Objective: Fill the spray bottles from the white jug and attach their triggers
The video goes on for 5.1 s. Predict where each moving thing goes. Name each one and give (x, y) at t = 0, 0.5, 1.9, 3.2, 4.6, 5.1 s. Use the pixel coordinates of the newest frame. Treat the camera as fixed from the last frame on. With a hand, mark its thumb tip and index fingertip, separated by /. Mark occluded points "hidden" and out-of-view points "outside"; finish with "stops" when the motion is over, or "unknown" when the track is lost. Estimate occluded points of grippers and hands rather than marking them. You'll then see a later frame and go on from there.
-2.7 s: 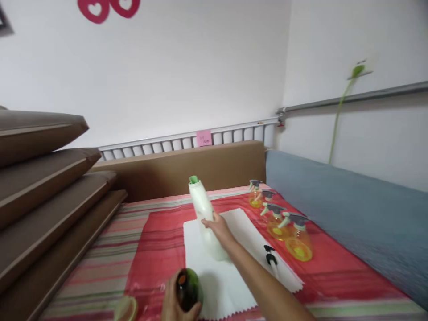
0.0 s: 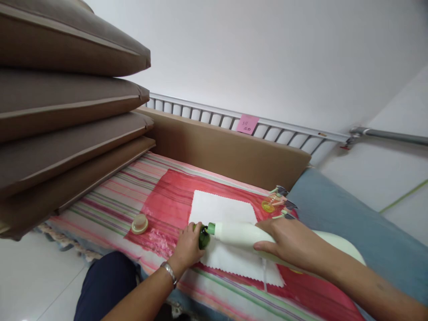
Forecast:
white jug with green spout: (284, 246) (283, 245) (283, 240) (281, 236) (280, 231) (260, 265)
right hand: (257, 243)/(260, 241) (258, 242)/(259, 240) (255, 240)/(260, 237) (252, 237)/(257, 233) (245, 239)/(250, 230) (254, 239)/(258, 246)

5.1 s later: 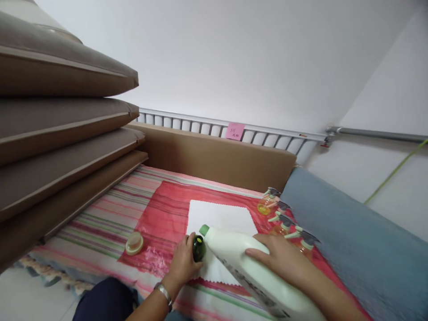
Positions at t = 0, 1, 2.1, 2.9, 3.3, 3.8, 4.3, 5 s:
white jug with green spout: (257, 272) (227, 216) stops
black pump head with tube: (264, 258) (264, 258) (231, 224) (205, 237) (206, 239) (205, 236) stops
right hand: (249, 245)/(254, 252) (240, 233)/(241, 230) (226, 229)/(226, 219) (200, 242)/(202, 234) (199, 243)/(201, 233) (197, 240)/(202, 238) (203, 244)/(203, 234) (200, 242)/(202, 235)

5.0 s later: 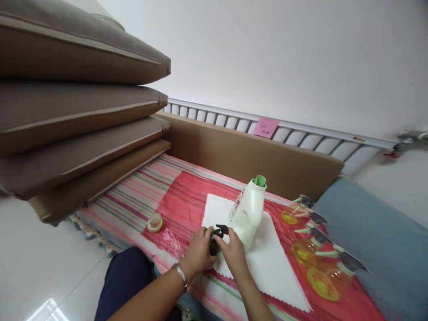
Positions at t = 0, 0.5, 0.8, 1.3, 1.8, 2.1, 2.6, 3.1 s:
left hand: (214, 259)/(213, 229) (213, 259)/(213, 229) (213, 258)/(214, 229) (211, 254)/(212, 228) (211, 248)/(211, 227) (212, 247)/(211, 226) (214, 258)/(213, 229) (216, 262)/(213, 230)

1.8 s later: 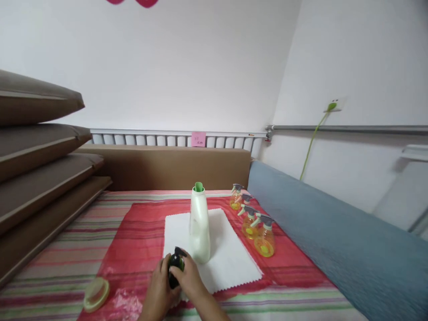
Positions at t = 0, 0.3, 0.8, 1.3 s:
left hand: (175, 280)/(170, 254) (176, 278)/(170, 254) (178, 290)/(172, 257) (180, 293)/(172, 258)

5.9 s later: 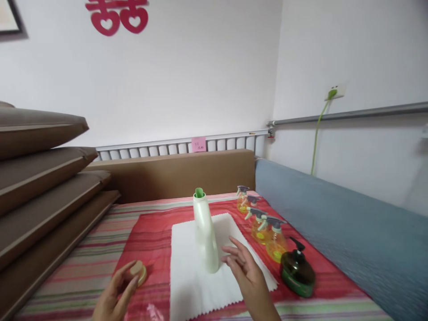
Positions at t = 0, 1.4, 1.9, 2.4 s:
right hand: (231, 254)/(229, 239) (181, 245)/(193, 219) (190, 239)/(206, 217) (193, 227)/(204, 204)

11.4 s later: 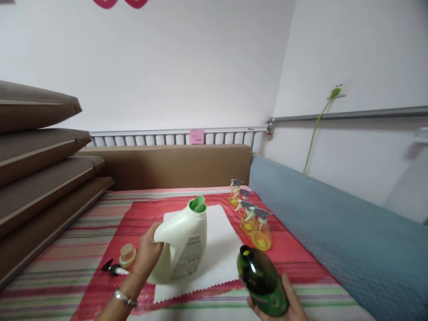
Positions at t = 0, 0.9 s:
white jug with green spout: (182, 245) (195, 262)
left hand: (164, 238)/(168, 228) (177, 246)/(185, 238)

